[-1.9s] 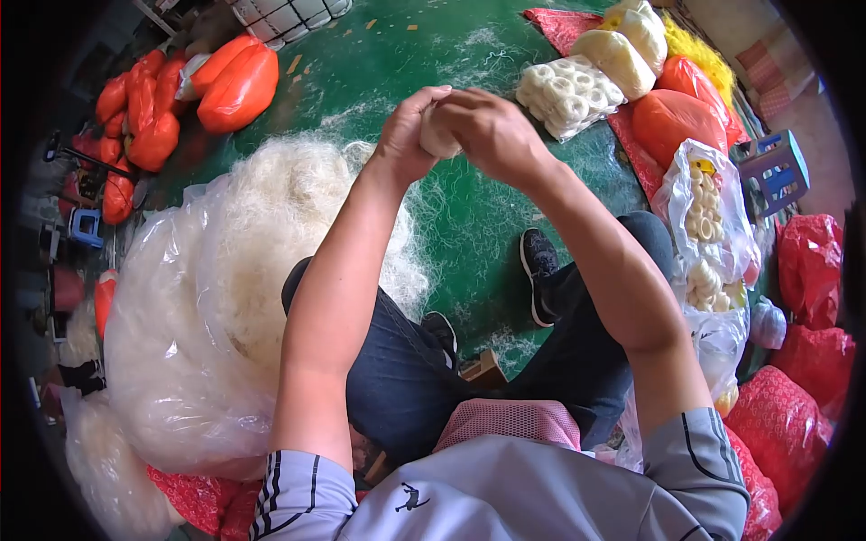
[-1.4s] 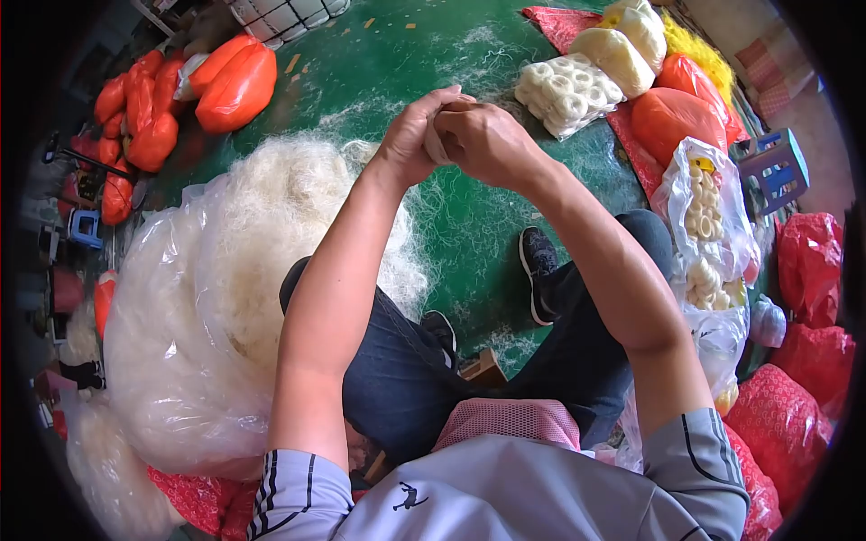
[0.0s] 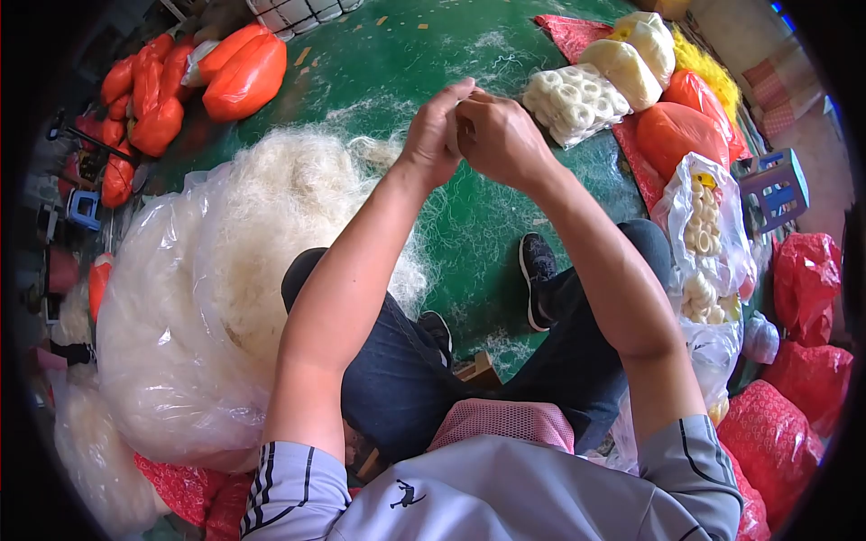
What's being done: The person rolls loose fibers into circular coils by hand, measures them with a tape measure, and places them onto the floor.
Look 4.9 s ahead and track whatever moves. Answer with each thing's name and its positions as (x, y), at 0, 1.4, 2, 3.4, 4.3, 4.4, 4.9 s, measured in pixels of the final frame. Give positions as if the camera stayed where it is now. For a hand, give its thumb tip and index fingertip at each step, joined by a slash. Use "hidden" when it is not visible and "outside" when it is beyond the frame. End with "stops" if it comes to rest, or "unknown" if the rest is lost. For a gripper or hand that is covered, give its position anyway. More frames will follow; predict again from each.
cream fiber coil: (460, 131) (462, 121) (464, 119) (473, 129) (457, 105) stops
left hand: (463, 80)/(483, 93) (455, 77)/(475, 84) (456, 71)/(482, 82) (469, 80)/(496, 93) (451, 84)/(460, 66) stops
right hand: (465, 133)/(465, 129) (475, 115)/(472, 112) (470, 115)/(470, 114) (490, 100)/(491, 94) (492, 109)/(491, 113) (496, 102)/(493, 107) (504, 94)/(499, 92)

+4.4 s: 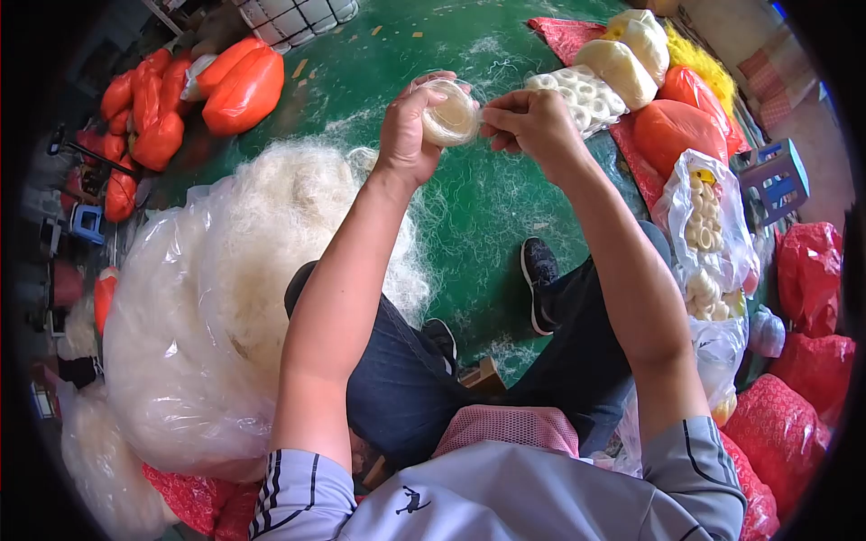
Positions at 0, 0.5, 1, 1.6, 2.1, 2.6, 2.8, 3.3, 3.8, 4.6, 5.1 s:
cream fiber coil: (448, 114) (453, 114) (475, 130) (471, 135) (468, 148) (471, 145) (472, 149) hidden hidden (472, 146) (471, 149)
left hand: (441, 93)/(449, 74) (446, 101)/(454, 78) (464, 111)/(463, 77) (456, 124)/(454, 117) (456, 143)/(454, 143) stops
right hand: (487, 110)/(485, 115) (494, 102)/(489, 100) (480, 116)/(479, 103) (476, 121)/(482, 118) (480, 146)/(481, 144) (482, 143)/(486, 144) (482, 147)/(487, 147) (484, 145)/(486, 146) (480, 142)/(486, 141) stops

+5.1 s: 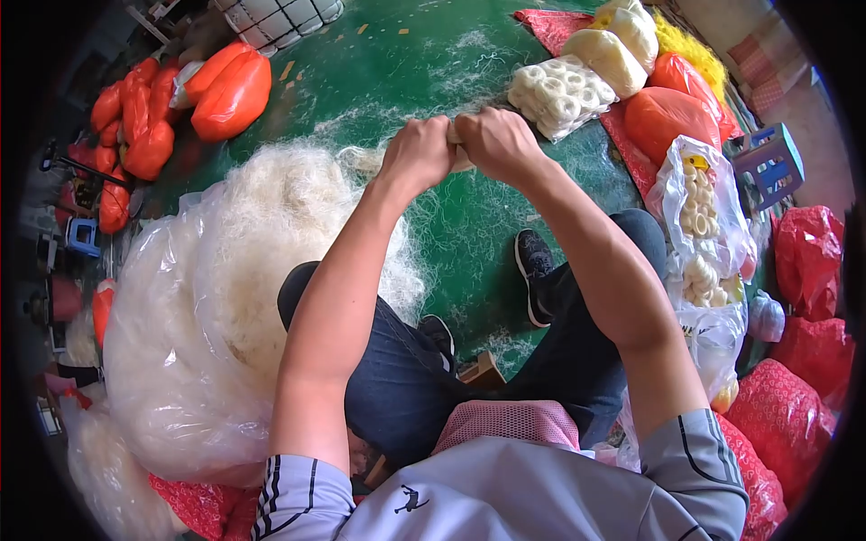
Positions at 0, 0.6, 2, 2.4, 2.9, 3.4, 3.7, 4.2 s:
right hand: (463, 140)/(471, 139) (461, 137)/(458, 120) (466, 129)/(469, 131) (463, 131)/(467, 133) (471, 135)/(474, 134) (464, 127)/(470, 125) stops

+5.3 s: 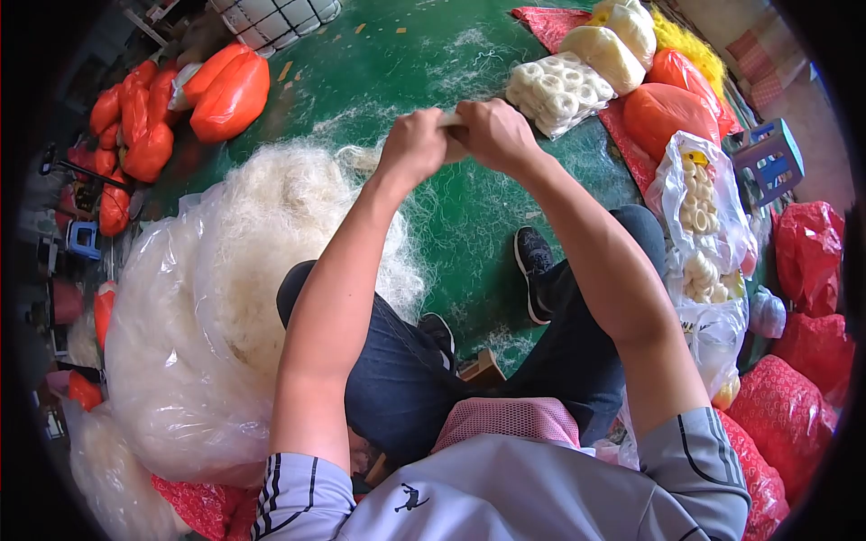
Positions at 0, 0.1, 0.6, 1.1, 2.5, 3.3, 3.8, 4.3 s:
cream fiber coil: (452, 135) (451, 133) (451, 141) (440, 130) (440, 120) (453, 130) (440, 134) (438, 133)
left hand: (442, 124)/(445, 124) (440, 123)/(446, 124) (437, 128)/(446, 124) (424, 131)/(442, 125) (438, 109)/(445, 104) (443, 81)/(469, 95) stops
right hand: (457, 130)/(467, 128) (457, 129)/(467, 128) (455, 133)/(464, 128) (474, 103)/(478, 99) (471, 112)/(474, 97) (458, 108)/(467, 85) (439, 143)/(447, 141) (441, 141)/(446, 140)

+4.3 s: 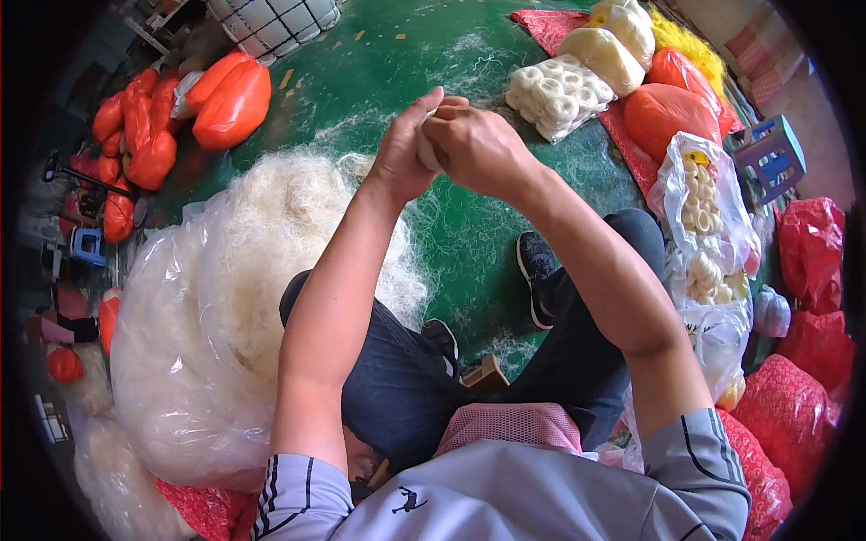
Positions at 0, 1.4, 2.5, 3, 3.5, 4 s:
cream fiber coil: (434, 142) (438, 145) (436, 145) (442, 144) (443, 132) (457, 160)
left hand: (433, 93)/(461, 104) (436, 100)/(461, 109) (435, 100)/(461, 109) (436, 97)/(465, 104) (422, 85)/(453, 92) (433, 118)/(462, 122)
right hand: (438, 150)/(443, 149) (445, 153)/(441, 152) (443, 148)/(444, 148) (443, 152)/(445, 148) (628, 249)/(633, 246) (560, 388)/(570, 381)

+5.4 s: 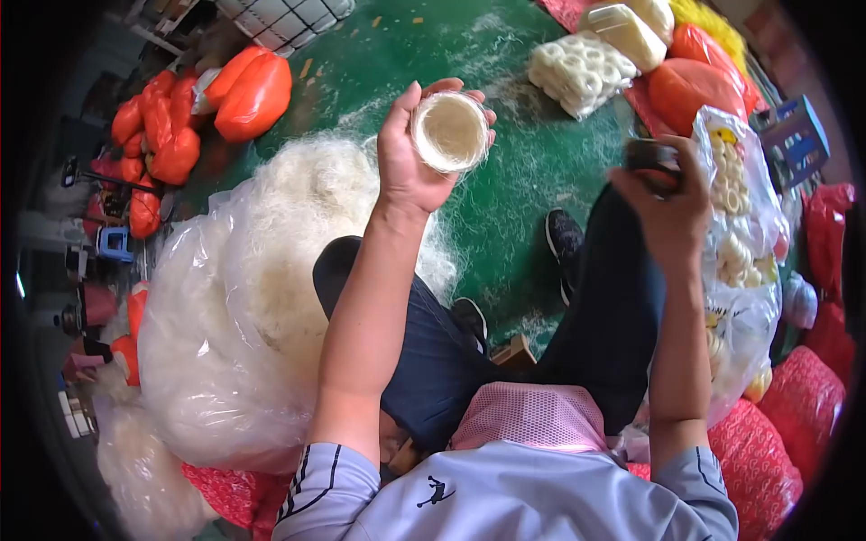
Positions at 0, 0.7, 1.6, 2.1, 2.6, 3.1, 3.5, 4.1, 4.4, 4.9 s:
cream fiber coil: (449, 131) (412, 123) (412, 125) (410, 122) (452, 134) (501, 142) (583, 171) (644, 233) stops
black and orange tape measure: (654, 165) (515, 167) (533, 170) (708, 172) hidden hidden hidden (637, 350) stops
left hand: (407, 85)/(454, 83) (362, 83)/(408, 71) (366, 83)/(409, 71) (367, 84)/(404, 80) (416, 89)/(455, 90) (470, 91)/(510, 88) (541, 109)/(576, 105) (520, 107)/(529, 100) (526, 105)/(531, 99) (491, 105)/(486, 86)
right hand: (620, 170)/(650, 146) (528, 179)/(536, 152) (532, 182)/(543, 155) (675, 153)/(699, 162) (592, 386)/(595, 396) (637, 218)/(649, 190) (601, 220)/(607, 203) (631, 257)/(639, 242) (630, 253)/(635, 240) (622, 290)/(623, 296)

